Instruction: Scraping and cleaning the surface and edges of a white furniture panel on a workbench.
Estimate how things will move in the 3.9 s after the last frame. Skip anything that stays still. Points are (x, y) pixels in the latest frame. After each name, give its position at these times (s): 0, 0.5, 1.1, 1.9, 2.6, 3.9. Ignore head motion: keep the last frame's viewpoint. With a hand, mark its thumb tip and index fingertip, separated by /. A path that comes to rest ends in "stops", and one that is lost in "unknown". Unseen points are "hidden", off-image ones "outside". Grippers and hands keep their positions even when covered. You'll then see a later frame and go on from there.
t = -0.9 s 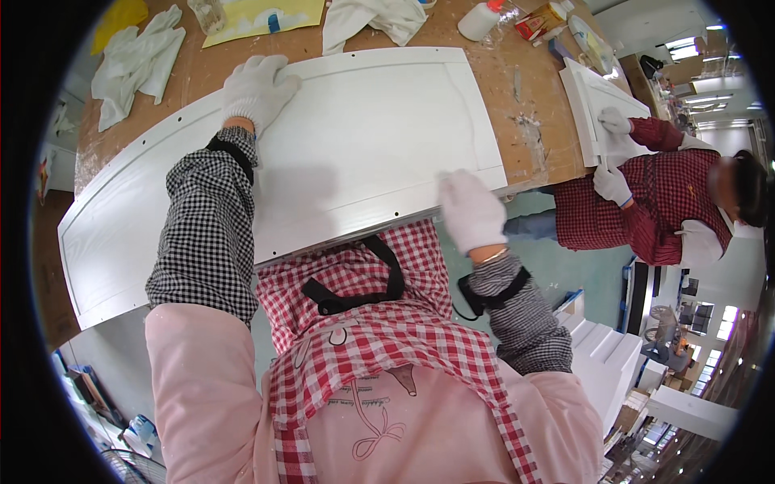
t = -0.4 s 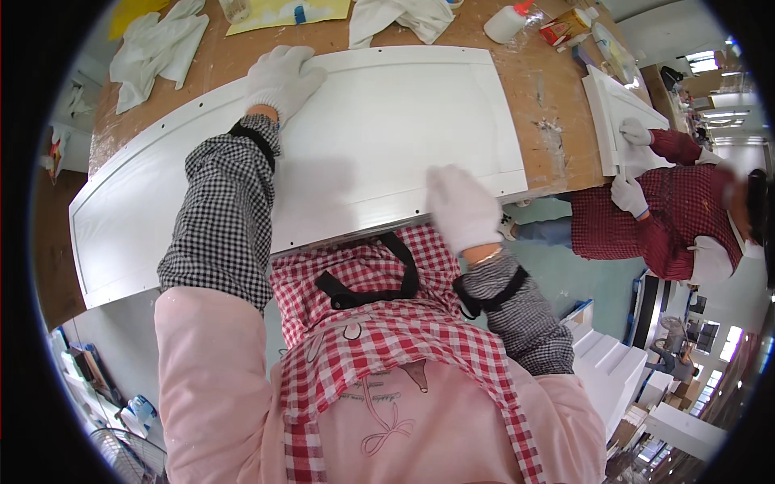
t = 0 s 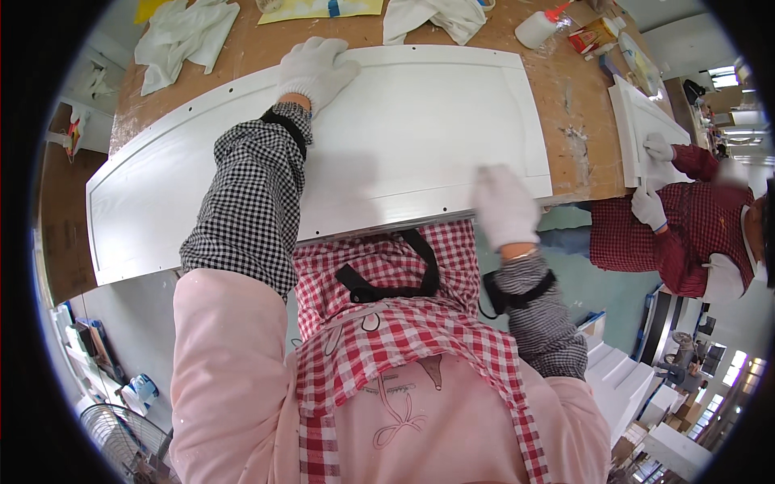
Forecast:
small scraper blade: hidden hidden (578, 177) (527, 104) (527, 99) (490, 74)
left hand: (352, 63)/(339, 44) (348, 65)/(337, 48) (350, 63)/(339, 47) (350, 70)/(341, 53) (350, 75)/(340, 58) (353, 77)/(344, 61)
right hand: (482, 176)/(485, 177) (462, 189)/(460, 187) (571, 180)/(575, 183) (530, 111)/(531, 109) (529, 104)/(536, 108) (501, 73)/(508, 77)

